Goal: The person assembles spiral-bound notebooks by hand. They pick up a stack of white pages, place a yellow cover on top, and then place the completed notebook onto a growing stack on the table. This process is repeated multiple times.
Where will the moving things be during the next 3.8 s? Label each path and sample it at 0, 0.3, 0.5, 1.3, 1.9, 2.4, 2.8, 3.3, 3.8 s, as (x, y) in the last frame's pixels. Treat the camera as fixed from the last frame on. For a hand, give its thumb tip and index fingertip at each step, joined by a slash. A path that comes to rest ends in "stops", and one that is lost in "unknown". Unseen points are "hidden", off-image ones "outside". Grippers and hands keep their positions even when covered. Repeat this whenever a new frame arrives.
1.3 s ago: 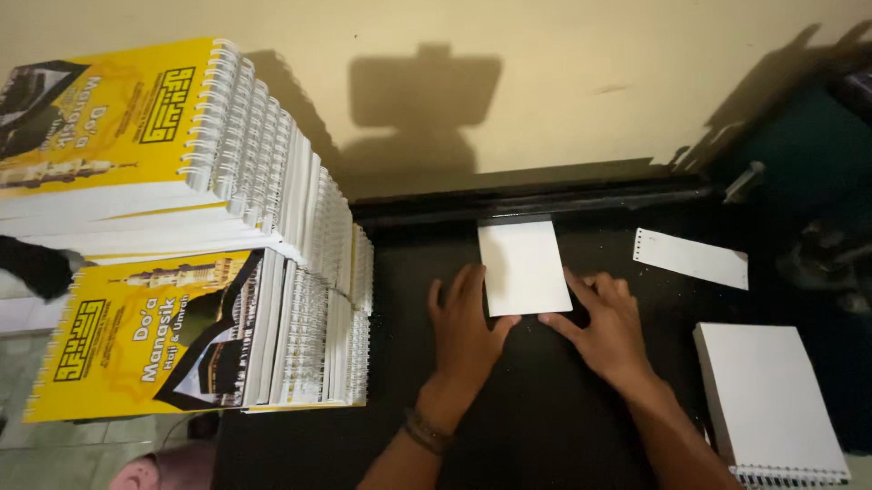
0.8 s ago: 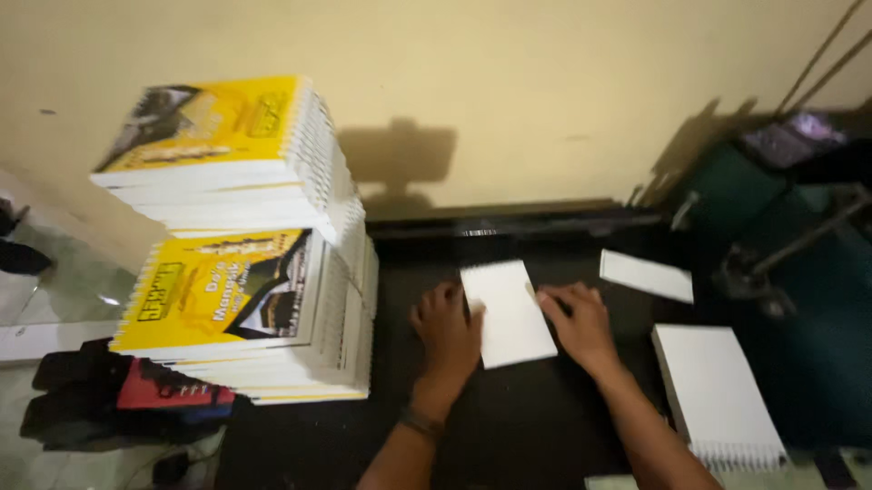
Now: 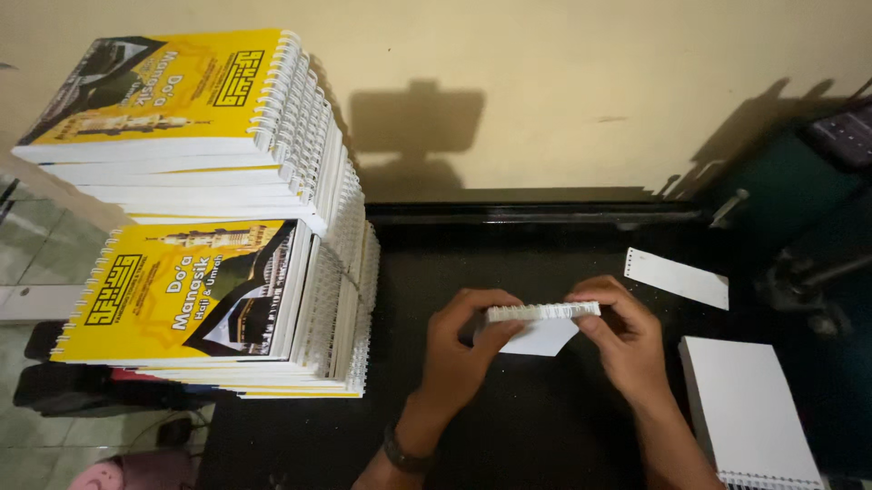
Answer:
small white spiral-bound notebook: (541, 327) (538, 327) (538, 327) (547, 290) (587, 273) (598, 268) (590, 267) (558, 297) (568, 309)
left hand: (517, 328)/(518, 314) (518, 330)/(515, 318) (525, 333)/(515, 316) (524, 323)/(503, 287) (583, 333)/(547, 269) (597, 328)/(550, 263) (596, 326)/(551, 263) (537, 297)/(514, 273) (542, 312)/(542, 296)
right hand: (578, 321)/(570, 308) (579, 325)/(571, 310) (567, 330)/(572, 304) (579, 294)/(584, 284) (625, 276)/(639, 259) (641, 273)/(644, 260) (623, 282)/(631, 276) (592, 280)/(605, 272) (600, 308)/(596, 291)

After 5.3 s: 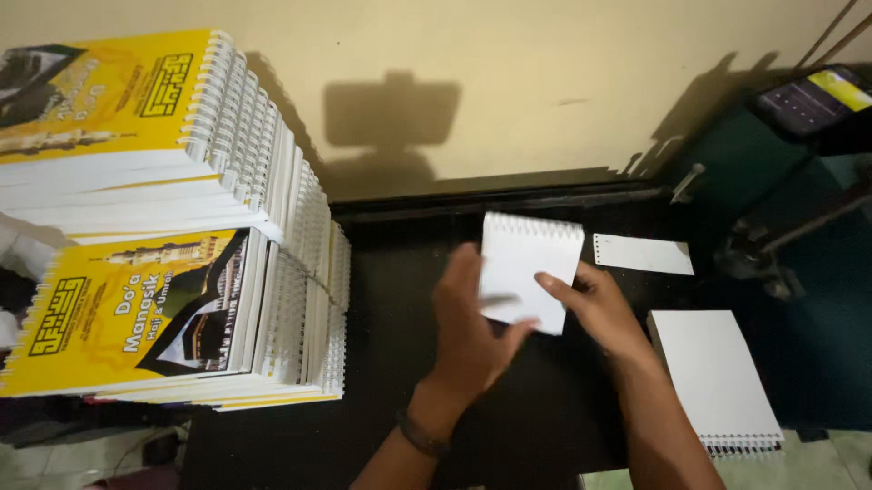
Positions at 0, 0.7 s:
small white spiral-bound notebook: (527, 272) (513, 261)
right hand: (542, 285)/(537, 280) (524, 305)/(571, 233)

